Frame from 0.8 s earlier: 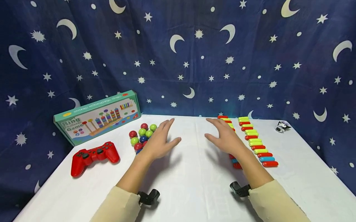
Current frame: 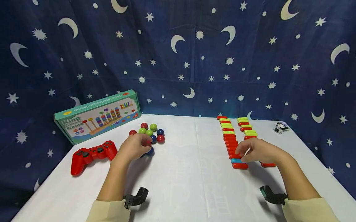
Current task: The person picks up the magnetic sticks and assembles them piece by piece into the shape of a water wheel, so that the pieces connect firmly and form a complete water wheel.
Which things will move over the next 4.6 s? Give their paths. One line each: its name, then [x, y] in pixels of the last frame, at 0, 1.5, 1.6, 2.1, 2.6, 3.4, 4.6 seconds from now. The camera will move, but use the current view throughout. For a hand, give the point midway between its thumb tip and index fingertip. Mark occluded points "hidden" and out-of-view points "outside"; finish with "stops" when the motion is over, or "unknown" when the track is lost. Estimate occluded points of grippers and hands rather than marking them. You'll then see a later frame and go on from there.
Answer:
blue magnetic ball: [150, 152] [176, 156] [179, 156] [183, 155] [185, 157] stops
red magnetic stick: [240, 166] [214, 162] [209, 158] [192, 152] [191, 149] [186, 147] [186, 147]
light blue magnetic stick: [238, 161] [238, 161] [238, 161] [238, 161] [238, 161] [237, 163] [197, 155]
left hand: [152, 146] [178, 157] [181, 157] [186, 158] [188, 159] stops
right hand: [241, 159] [215, 166] [210, 162] [194, 155] [192, 148] [237, 158] [199, 159]

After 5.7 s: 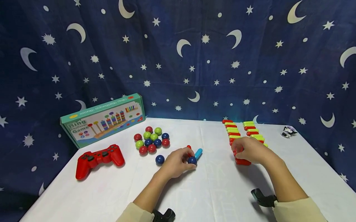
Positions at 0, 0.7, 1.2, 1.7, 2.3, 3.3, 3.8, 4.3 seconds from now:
blue magnetic ball: [192, 161] [192, 161] [193, 159] [196, 158] [197, 158] [202, 161] stops
red magnetic stick: [189, 149] [188, 148] [186, 149] [188, 155] [190, 157] [194, 171] [196, 173] [201, 174]
light blue magnetic stick: [198, 154] [198, 154] [196, 151] [194, 152] [193, 148] [193, 157] [193, 162] hidden
red magnetic stick: [243, 162] [223, 164] [202, 159] [204, 153] [204, 153] hidden hidden hidden
red magnetic stick: [243, 159] [243, 159] [243, 159] [240, 160] [237, 161] [206, 154] [204, 152] [199, 151]
red magnetic stick: [241, 155] [241, 155] [241, 155] hidden hidden hidden [239, 153] [227, 159]
left hand: [196, 163] [196, 163] [197, 161] [198, 156] [199, 160] [201, 158] [204, 161] [203, 161]
right hand: [235, 157] [223, 169] [204, 163] [216, 153] [238, 166] [214, 152] [240, 157] [226, 163]

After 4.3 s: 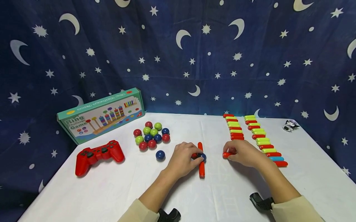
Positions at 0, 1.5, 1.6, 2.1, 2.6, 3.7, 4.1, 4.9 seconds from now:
red magnetic stick: [202, 170] [208, 168] [208, 168] [208, 169] [208, 168] [210, 166] [210, 165] hidden
light blue magnetic stick: hidden [198, 171] [198, 171] [197, 171] [197, 171] [200, 169] [200, 166] [207, 165]
red magnetic stick: [200, 147] hidden hidden hidden hidden hidden [196, 148] [191, 151]
red magnetic stick: [228, 155] [206, 148] [206, 148] [206, 148] [206, 148] [206, 147] [207, 147] [198, 143]
red magnetic stick: hidden [240, 145] [240, 144] [240, 147] [219, 153] [212, 156] [212, 155] hidden
blue magnetic ball: [160, 155] [160, 155] [160, 155] [160, 155] [160, 155] [160, 155] [167, 152] [179, 147]
left hand: [204, 157] [205, 157] [205, 157] [206, 157] [206, 157] [205, 155] [182, 141] [181, 146]
right hand: [227, 158] [241, 149] [241, 148] [239, 151] [219, 158] [212, 160] [213, 157] [204, 156]

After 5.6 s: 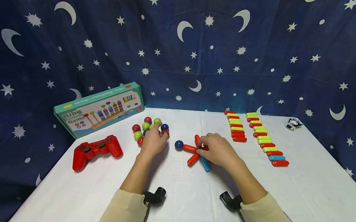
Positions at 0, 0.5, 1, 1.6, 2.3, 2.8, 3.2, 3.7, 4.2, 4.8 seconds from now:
red magnetic stick: [190, 149] [189, 151] [188, 151] [192, 158] [197, 161] [203, 164] stops
red magnetic stick: [197, 141] [194, 141] [192, 142] [189, 147] [189, 151] [191, 157] stops
red magnetic stick: hidden hidden hidden [195, 140] [192, 144] [191, 148] stops
blue magnetic ball: [179, 145] [177, 150] [176, 151] [184, 165] [194, 172] [204, 177] stops
red magnetic ball: [165, 133] [169, 139] [174, 140] [179, 143] [177, 152] [181, 160] stops
blue magnetic ball: [156, 135] [156, 135] [156, 135] [156, 135] [161, 135] [178, 146] [180, 146] [181, 141] stops
left hand: [166, 129] [171, 138] [177, 140] [180, 141] [161, 135] [182, 146] [184, 147] [184, 141] [184, 141] [157, 135]
right hand: [200, 151] [199, 152] [198, 152] [198, 153] [199, 151] [198, 152] [193, 149] [192, 150] [197, 147] [201, 155]

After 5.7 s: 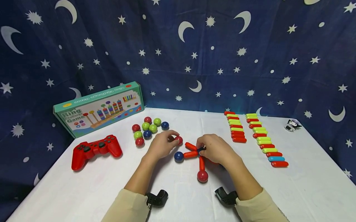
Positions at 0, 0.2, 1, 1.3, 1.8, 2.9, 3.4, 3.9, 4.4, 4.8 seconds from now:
light blue magnetic stick: hidden [197, 141] [197, 141] [197, 141] [196, 141] [192, 145] stops
red magnetic stick: [202, 163] [204, 163] [204, 163] [204, 162] [204, 162] [212, 161] [213, 162] [212, 161] hidden hidden
red magnetic stick: [191, 155] [191, 156] [191, 156] [192, 156] [191, 156] [198, 160] stops
red magnetic ball: [202, 176] [207, 175] [207, 175] [208, 175] [207, 175] [221, 168] [222, 167] [222, 168] [220, 166] hidden
blue magnetic ball: [179, 157] [180, 160] [181, 160] [182, 161] [181, 161] [194, 172] stops
red magnetic ball: [179, 141] [180, 142] [180, 143] [181, 142] [180, 143] [180, 156] stops
green magnetic ball: [138, 136] [138, 136] [138, 136] [138, 136] [138, 136] [121, 137] hidden hidden hidden [175, 137]
blue magnetic ball: [147, 134] [147, 134] [147, 134] [147, 134] [147, 134] hidden [124, 125] [119, 121] stops
red magnetic ball: [136, 128] [136, 128] [136, 128] [136, 128] [136, 128] [135, 125] [132, 121] [130, 116] stops
left hand: [180, 140] [182, 141] [181, 156] [182, 164] [174, 143] [144, 131] [129, 133] [128, 135] [142, 127] [176, 136]

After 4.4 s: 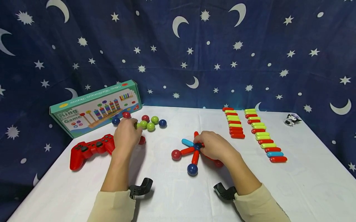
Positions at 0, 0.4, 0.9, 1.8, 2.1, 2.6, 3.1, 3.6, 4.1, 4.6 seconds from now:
red magnetic stick: [187, 151] [187, 151] [189, 154] [190, 154] [190, 154] [190, 154] [196, 155] stops
red magnetic stick: [196, 135] [196, 134] [191, 134] [192, 136] [193, 138] [192, 138] [188, 140] [187, 140] [190, 141] [192, 141]
red magnetic stick: hidden hidden hidden hidden [210, 152] hidden hidden hidden [208, 143] [208, 144]
red magnetic stick: [195, 157] [195, 158] [200, 158] [200, 158] [200, 158] [200, 157] [205, 156] stops
blue magnetic ball: hidden [218, 138] hidden hidden hidden hidden [199, 128] stops
red magnetic ball: [218, 163] hidden hidden hidden [221, 156] hidden hidden hidden [218, 141] [219, 142]
blue magnetic ball: [192, 170] [192, 170] [202, 170] [203, 170] [203, 170] [204, 169] [214, 164] stops
red magnetic ball: [176, 155] [176, 155] [181, 161] [181, 162] [181, 162] [182, 162] [193, 167] stops
green magnetic ball: hidden [172, 135] [175, 142] [176, 143] [176, 143] [175, 144] [176, 152] [176, 152] hidden hidden
red magnetic ball: [142, 140] [142, 140] [142, 140] [145, 140] [145, 140] [161, 137] [176, 136] [177, 134] hidden hidden
left hand: [139, 126] [174, 134] [178, 140] [167, 131] [150, 134] [166, 137] [180, 135] [181, 130] [199, 140] [200, 144]
right hand: [198, 148] [195, 147] [191, 144] [191, 142] [199, 144] [198, 147] [197, 146] [199, 143] [228, 130] [244, 134]

